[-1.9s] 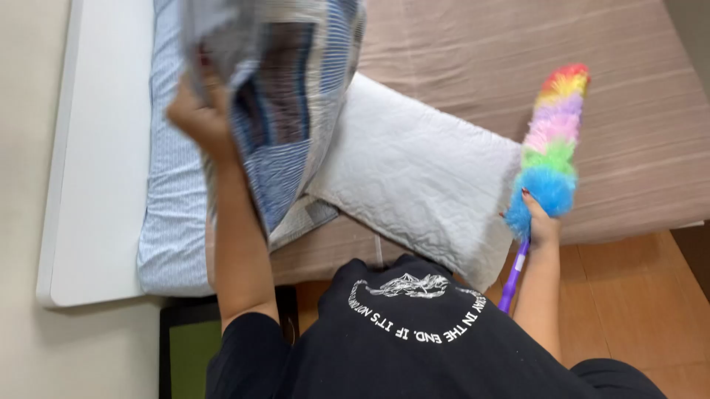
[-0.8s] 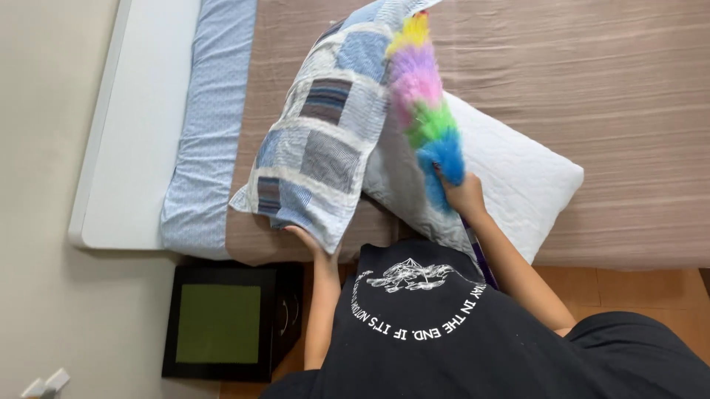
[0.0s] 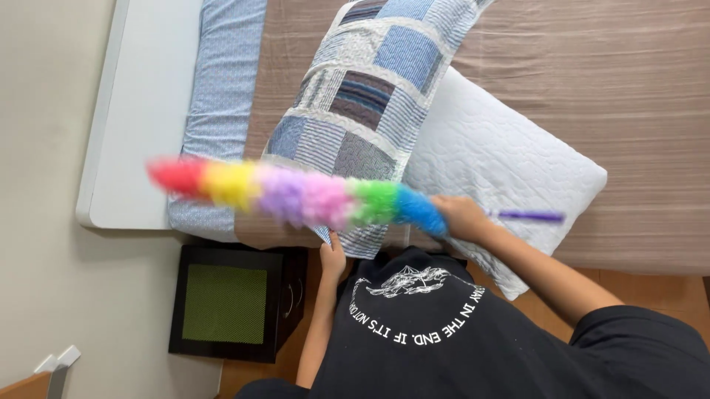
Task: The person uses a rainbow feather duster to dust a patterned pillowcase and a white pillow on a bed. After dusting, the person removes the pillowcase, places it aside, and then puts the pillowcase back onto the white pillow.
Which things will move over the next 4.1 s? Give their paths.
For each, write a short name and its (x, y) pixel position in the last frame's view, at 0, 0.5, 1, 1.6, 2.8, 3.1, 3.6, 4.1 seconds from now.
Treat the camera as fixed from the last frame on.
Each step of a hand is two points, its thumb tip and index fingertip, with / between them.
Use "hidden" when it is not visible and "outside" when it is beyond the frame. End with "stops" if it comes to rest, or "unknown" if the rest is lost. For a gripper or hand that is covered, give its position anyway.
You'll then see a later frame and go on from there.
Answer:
rainbow feather duster: (373, 202) (486, 54) (485, 30) (429, 79) (375, 127) (431, 111) (491, 86) (487, 101)
pillow in patchwork cover: (364, 109) (355, 115) (358, 115) (366, 112) (349, 117) (349, 130) (333, 117) (325, 119)
left hand: (334, 232)/(340, 249) (336, 233)/(345, 232) (341, 235)/(354, 250) (346, 233)/(358, 237) (311, 209)/(294, 235) (313, 209)/(294, 236) (296, 193)/(280, 220) (240, 189)/(223, 185)
right hand: (430, 213)/(430, 207) (475, 109)/(477, 118) (511, 72)/(526, 74) (478, 91)/(492, 92) (405, 168)/(422, 170) (453, 146)/(467, 147) (456, 141)/(486, 129) (357, 172)/(382, 166)

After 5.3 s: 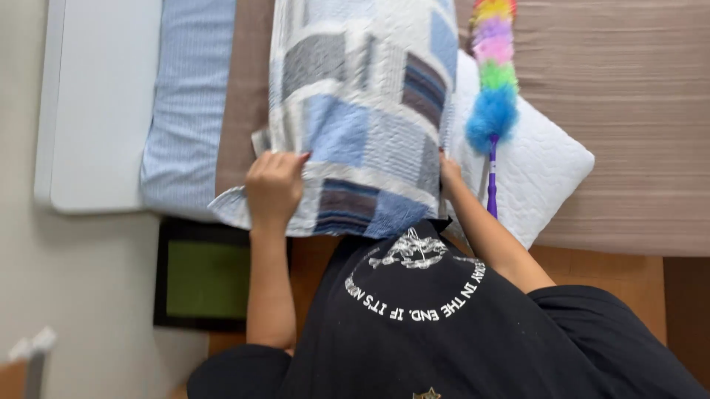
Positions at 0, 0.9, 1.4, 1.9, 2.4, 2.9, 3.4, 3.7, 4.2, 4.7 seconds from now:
pillow in patchwork cover: (364, 89) (372, 131) (389, 124) (288, 107) (160, 141) (161, 149) stops
folded patchwork pillowcase: (261, 142) (261, 142) (261, 142) (261, 142) (261, 142) (261, 142) (273, 168) (255, 158) (258, 172) (262, 171)
left hand: (306, 155)/(295, 164) (301, 227)/(311, 232) (296, 203)/(301, 203) (34, 106)/(74, 129) (34, 203)/(28, 210) (68, 211)/(29, 210) (176, 209)/(124, 198) (183, 214)/(127, 196) (196, 219)/(133, 199) (260, 196)/(278, 192)
right hand: (440, 150)/(432, 157) (444, 156)/(447, 163) (436, 151)/(435, 162) (381, 106)/(376, 109) (261, 212)/(258, 212) (289, 196)/(293, 198) (303, 175)/(307, 182) (282, 158)/(288, 161) (294, 160)/(296, 158) (301, 166)/(300, 162)

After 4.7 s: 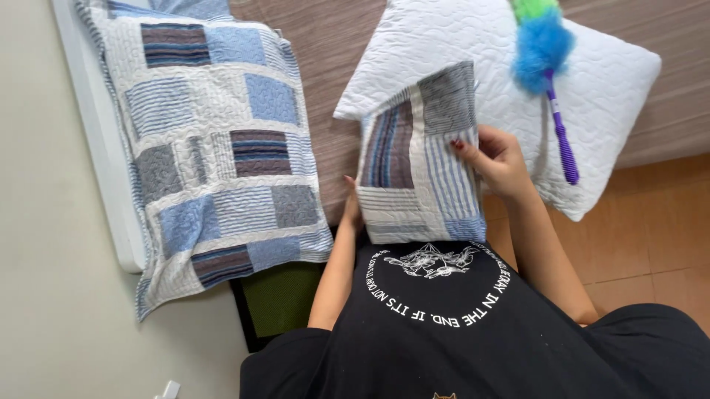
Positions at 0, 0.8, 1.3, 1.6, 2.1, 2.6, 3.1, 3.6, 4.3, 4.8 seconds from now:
rainbow feather duster: (536, 11) (536, 11) outside outside (511, 49) (454, 101) (486, 100) (547, 120) (625, 133) (611, 101)
white quilted pillow: (505, 80) (505, 80) (505, 80) (505, 80) (505, 80) (505, 80) (505, 80) (505, 80) (467, 72) (475, 81)
folded patchwork pillowcase: (422, 161) (439, 161) (459, 134) (402, 105) (395, 122) stops
left hand: (352, 183)/(358, 173) (420, 182)/(417, 189) (414, 161)/(409, 166) (370, 157)/(367, 160) (445, 159)/(446, 166) (469, 118)/(472, 122) (461, 153)/(465, 148) (438, 169)/(443, 168) (440, 140)/(435, 151) (431, 131)/(418, 149)
right hand: (460, 147)/(451, 142) (506, 155)/(505, 142) (536, 104)/(539, 106) (543, 102)/(542, 113) (573, 151)/(571, 161) (513, 165)/(516, 155) (543, 132)/(543, 136) (583, 170)/(584, 169) (615, 173)/(615, 172) (581, 148)/(596, 148)

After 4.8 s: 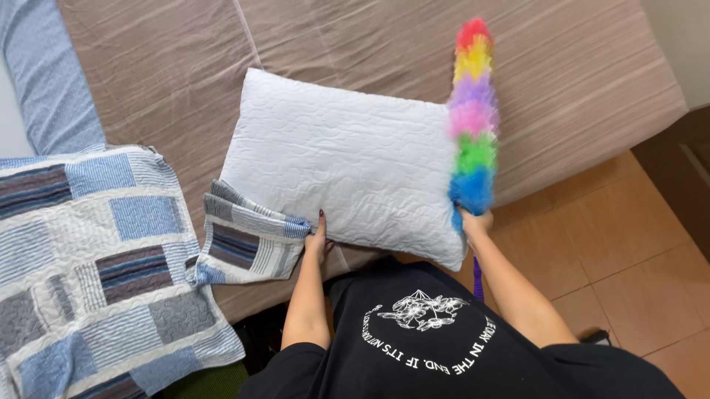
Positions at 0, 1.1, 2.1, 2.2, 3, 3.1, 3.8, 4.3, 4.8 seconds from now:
rainbow feather duster: (476, 153) (449, 200) (455, 147) (498, 140) (450, 151) (480, 135) (351, 165) (378, 160) (512, 151)
white quilted pillow: (346, 166) (360, 145) stops
folded patchwork pillowcase: (246, 238) (246, 238) (263, 245) (263, 242) (256, 248) (255, 249) (243, 237) stops
left hand: (323, 213)/(322, 227) (348, 234)/(352, 235) (294, 237)/(269, 233) (300, 247)/(277, 246) (313, 250)/(296, 249) (316, 253)/(300, 252) (314, 257)/(311, 256) (335, 228)/(337, 226) (325, 232)/(330, 232)
right hand: (457, 204)/(472, 199) (470, 231)/(474, 234) (460, 184)/(465, 193) (467, 176)/(469, 180) (470, 185)/(481, 180) (483, 171)/(491, 175) (392, 188)/(399, 193) (414, 207)/(414, 207) (492, 192)/(498, 199)

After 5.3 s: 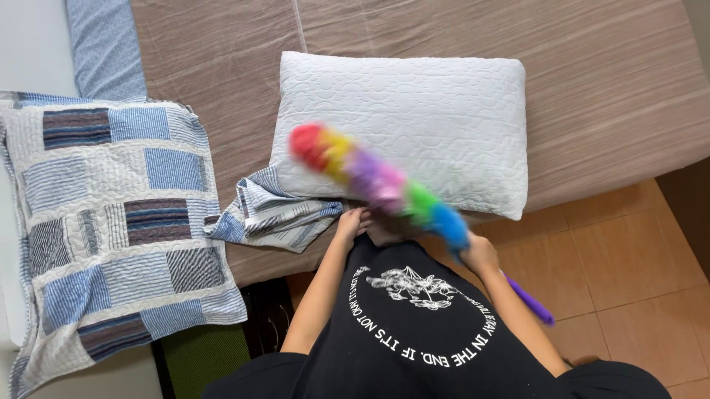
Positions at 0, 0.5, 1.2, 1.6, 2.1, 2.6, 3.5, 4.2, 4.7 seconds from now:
rainbow feather duster: (422, 206) (420, 193) (411, 213) (555, 239) (406, 196) (374, 153) (360, 179) (421, 172) (520, 202)
left hand: (360, 208)/(367, 207) (347, 218)/(354, 217) (352, 218)/(362, 217) (347, 218)/(354, 218) (363, 210)/(369, 209) (358, 219)/(365, 217) (368, 220)/(375, 222) (359, 221)/(369, 219) (330, 200)/(348, 199)
right hand: (455, 243)/(461, 236) (448, 241)/(450, 241) (451, 255)/(452, 250) (525, 285)/(527, 290) (451, 236)/(450, 230) (408, 199)/(412, 199) (405, 223)/(405, 220) (437, 231)/(441, 228) (489, 245)/(490, 252)

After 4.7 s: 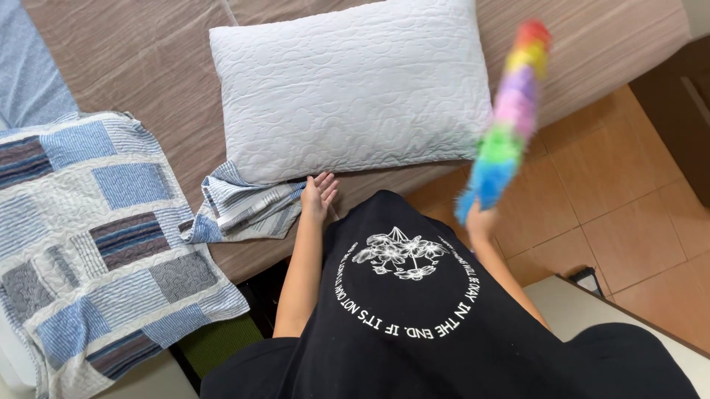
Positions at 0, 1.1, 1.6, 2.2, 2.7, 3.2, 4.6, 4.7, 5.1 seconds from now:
rainbow feather duster: (501, 146) (386, 182) (403, 139) (402, 54) (245, 178) (70, 114) (325, 73) (293, 72) (276, 117)
white quilted pillow: (353, 91) (371, 95) (366, 95) stops
left hand: (309, 177)/(328, 173) (281, 150)/(286, 154) (271, 157)/(280, 166) (307, 178)/(276, 176) (240, 174)/(257, 167) (60, 116)/(74, 118) (324, 91)/(336, 89) (293, 87)/(310, 79) (271, 148)/(276, 142)
right hand: (476, 195)/(477, 202) (427, 214)/(426, 209) (412, 194)/(412, 189) (399, 116)/(404, 118) (322, 191)/(318, 167) (390, 157)/(393, 157) (340, 182)/(344, 148) (335, 184)/(337, 153) (348, 150)/(348, 144)

